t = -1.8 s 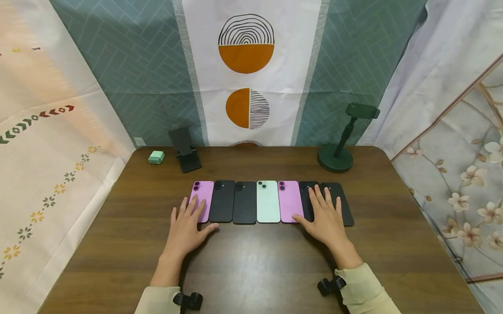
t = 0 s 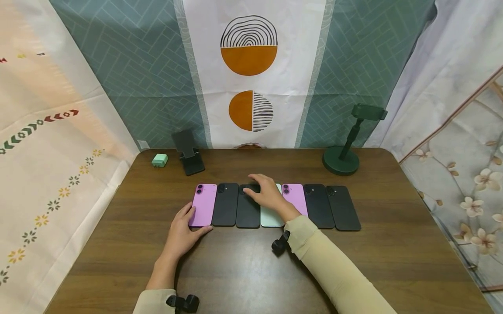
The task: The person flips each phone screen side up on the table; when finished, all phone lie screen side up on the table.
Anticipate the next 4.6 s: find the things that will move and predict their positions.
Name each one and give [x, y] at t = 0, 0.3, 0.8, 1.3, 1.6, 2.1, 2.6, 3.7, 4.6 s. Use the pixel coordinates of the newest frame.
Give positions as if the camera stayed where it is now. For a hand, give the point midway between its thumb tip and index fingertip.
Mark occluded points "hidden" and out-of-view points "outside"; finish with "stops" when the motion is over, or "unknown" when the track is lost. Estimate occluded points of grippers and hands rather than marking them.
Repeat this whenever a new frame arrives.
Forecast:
right hand: [243, 183] [237, 184] [226, 186] [217, 187] [214, 189] [210, 189] [210, 189] stops

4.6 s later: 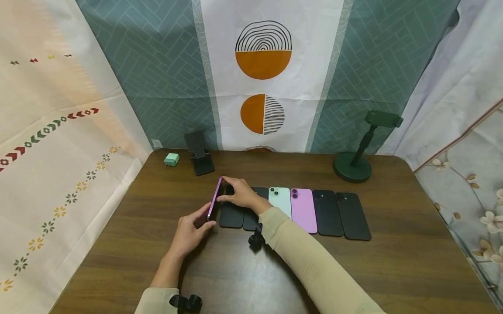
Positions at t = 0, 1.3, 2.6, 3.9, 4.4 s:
left hand: [211, 213] [200, 214] [203, 211] [234, 220] [236, 221]
right hand: [216, 188] [216, 191] [226, 186] [242, 191] [240, 192]

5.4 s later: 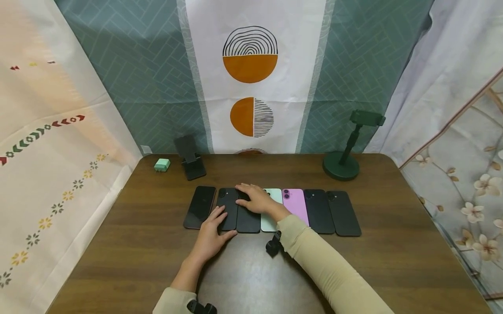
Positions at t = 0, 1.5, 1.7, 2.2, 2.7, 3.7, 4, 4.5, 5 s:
left hand: [229, 223] [228, 218] [227, 218] [226, 218] [223, 217] [219, 214] [217, 213] [213, 214] [216, 218]

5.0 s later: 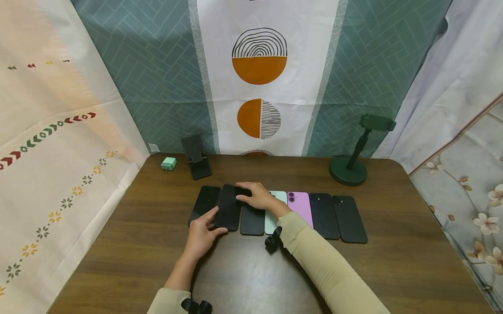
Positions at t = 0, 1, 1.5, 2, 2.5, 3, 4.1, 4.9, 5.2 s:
left hand: [220, 219] [218, 217] [221, 219] [241, 221] [253, 224] [257, 225] [257, 222] stops
right hand: [233, 191] [236, 191] [244, 190] [255, 188] [260, 191] stops

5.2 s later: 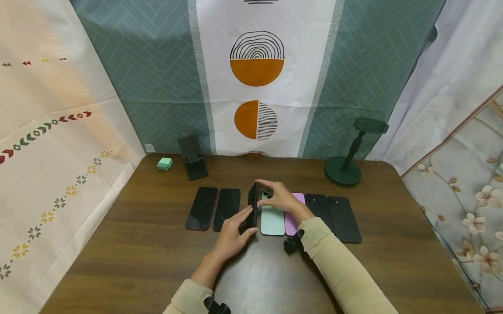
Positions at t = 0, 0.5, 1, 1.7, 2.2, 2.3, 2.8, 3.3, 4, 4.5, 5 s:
left hand: [253, 219] [253, 217] [251, 216] [247, 215] [245, 216] [245, 217] [243, 218] [241, 220] [240, 221] [250, 221] [259, 220]

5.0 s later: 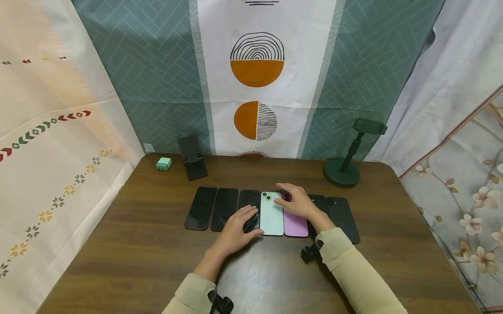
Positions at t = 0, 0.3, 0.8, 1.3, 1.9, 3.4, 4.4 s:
left hand: [258, 221] [264, 220] [269, 220] [273, 222] [275, 226] [275, 222] [275, 218]

